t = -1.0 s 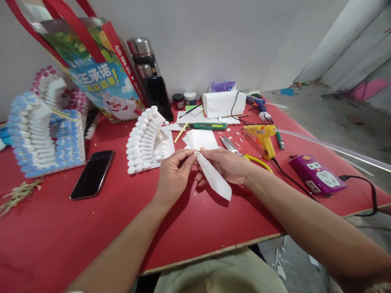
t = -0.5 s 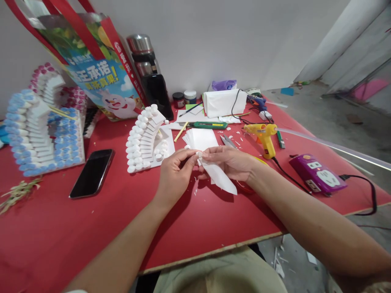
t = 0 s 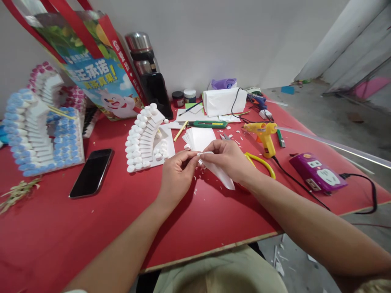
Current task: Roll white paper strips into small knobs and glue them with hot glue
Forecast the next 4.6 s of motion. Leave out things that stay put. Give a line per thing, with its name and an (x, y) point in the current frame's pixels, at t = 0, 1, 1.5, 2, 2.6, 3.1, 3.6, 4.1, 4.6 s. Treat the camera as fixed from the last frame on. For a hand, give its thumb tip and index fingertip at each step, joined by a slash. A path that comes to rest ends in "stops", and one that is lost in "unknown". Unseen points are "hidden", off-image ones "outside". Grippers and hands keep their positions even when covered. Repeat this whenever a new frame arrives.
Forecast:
white tissue paper strip: (219, 173) (220, 175) (215, 177) (220, 178) (217, 177) (218, 164) (218, 172) (215, 172) (219, 170)
left hand: (201, 157)/(203, 157) (202, 158)/(202, 165) (199, 159)/(201, 165) (204, 159)/(207, 164) (203, 160)/(204, 160) (199, 155)/(198, 154) (197, 157)/(202, 157) (196, 156)/(199, 155) (197, 156)/(197, 152)
right hand: (200, 157)/(206, 158) (201, 159)/(207, 160) (199, 160)/(205, 162) (204, 160)/(209, 161) (203, 161)/(204, 165) (211, 135)/(206, 148) (205, 161)/(196, 158) (200, 162)/(194, 164) (220, 124)/(202, 142)

